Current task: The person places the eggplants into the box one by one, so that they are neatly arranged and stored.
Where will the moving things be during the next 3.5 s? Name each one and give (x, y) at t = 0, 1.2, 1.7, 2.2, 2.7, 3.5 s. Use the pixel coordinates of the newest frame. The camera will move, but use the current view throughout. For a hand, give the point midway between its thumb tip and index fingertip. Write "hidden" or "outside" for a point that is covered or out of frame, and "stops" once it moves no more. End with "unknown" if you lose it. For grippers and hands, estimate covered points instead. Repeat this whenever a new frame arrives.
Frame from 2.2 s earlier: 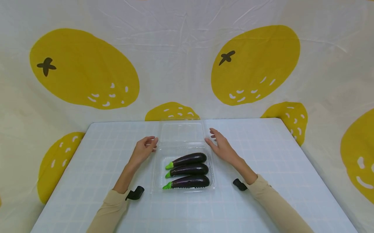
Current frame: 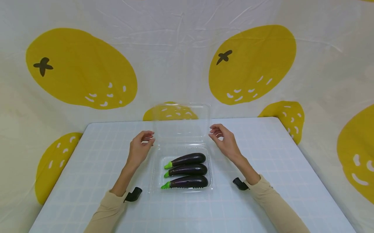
clear plastic clamshell box: (182, 148) (181, 160) (182, 163) stops
left hand: (152, 137) (148, 143) (150, 149) (152, 155) (151, 159) (152, 188)
right hand: (210, 133) (214, 145) (214, 149) (213, 155) (214, 163) (215, 185)

